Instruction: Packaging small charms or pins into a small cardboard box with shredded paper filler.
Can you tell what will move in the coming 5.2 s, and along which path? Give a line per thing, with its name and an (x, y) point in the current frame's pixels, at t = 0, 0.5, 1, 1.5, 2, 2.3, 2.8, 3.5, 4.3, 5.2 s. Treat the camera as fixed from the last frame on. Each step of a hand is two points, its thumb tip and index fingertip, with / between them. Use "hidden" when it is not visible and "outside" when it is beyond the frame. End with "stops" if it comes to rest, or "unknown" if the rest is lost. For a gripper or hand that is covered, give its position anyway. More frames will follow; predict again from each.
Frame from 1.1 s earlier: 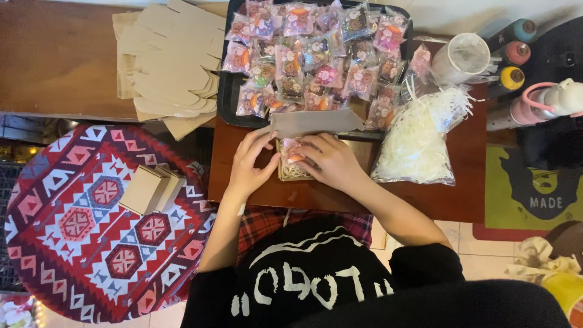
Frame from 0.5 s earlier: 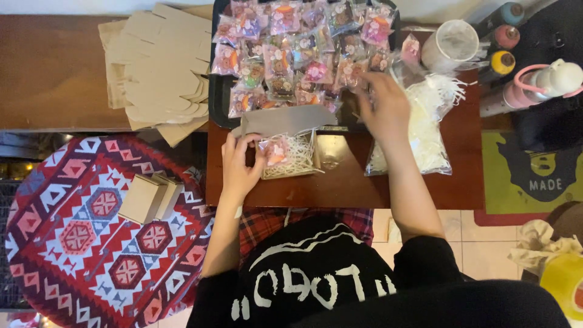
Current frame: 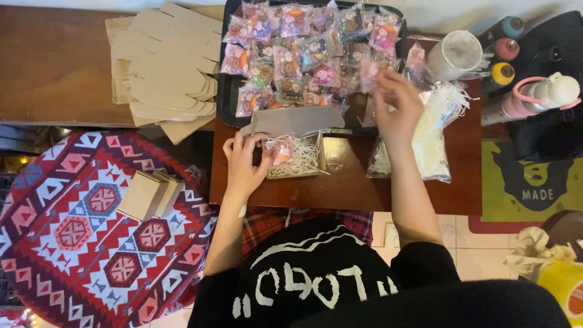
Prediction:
small open cardboard box: (293, 148) (291, 148) (288, 149) (284, 145) (284, 145) (281, 144) stops
pink charm packet: (372, 77) (300, 150) (299, 151) (295, 146) (295, 146) (295, 146) (295, 146) (295, 146) hidden hidden
clear packet with dark charm: hidden hidden (338, 111) (344, 108) (357, 111) (359, 98) (311, 143) (280, 159) (280, 152) (275, 149)
purple-pink and orange charm packet: (317, 98) (317, 98) (317, 98) (317, 98) (317, 98) (317, 98) (317, 98) (317, 98) (328, 107) (317, 141)
left hand: (267, 154)/(266, 139) (264, 155)/(264, 139) (261, 153)/(261, 139) (257, 148)/(256, 134) (257, 149)/(255, 134) (256, 147)/(253, 136) (316, 167)/(317, 158) (248, 151)/(244, 143) (276, 164)/(273, 142) (289, 170)/(280, 148)
right hand: (369, 90)/(370, 81) (311, 164)/(313, 158) (298, 174)/(295, 154) (340, 116)/(342, 95) (356, 115)/(356, 99) (366, 103)/(373, 88) (324, 154)/(338, 146) (289, 169)/(297, 167) (332, 118)/(342, 91) (323, 160)/(340, 156)

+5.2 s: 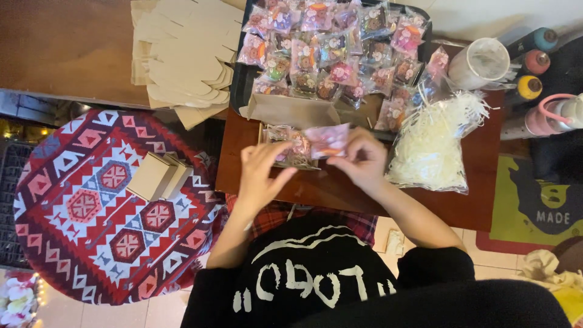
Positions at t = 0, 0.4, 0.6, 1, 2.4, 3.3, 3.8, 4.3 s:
clear packet with dark charm: (284, 145) (273, 144) (273, 139) (275, 147) (277, 147) (274, 145) stops
purple-pink and orange charm packet: (327, 140) (297, 142) (298, 150) (298, 147) (307, 151) (298, 149) stops
left hand: (296, 167)/(289, 144) (291, 157)/(282, 135) (290, 161)/(293, 149) (285, 161)/(282, 146) (299, 161)/(302, 145) (276, 158)/(273, 145) (273, 149)/(258, 136) (263, 140)/(256, 126)
right hand: (331, 160)/(349, 158) (311, 165)/(318, 155) (308, 161)/(306, 145) (302, 164)/(299, 143) (327, 142)/(328, 136) (357, 130)/(359, 120) (332, 140)/(332, 123) (321, 155)/(322, 129)

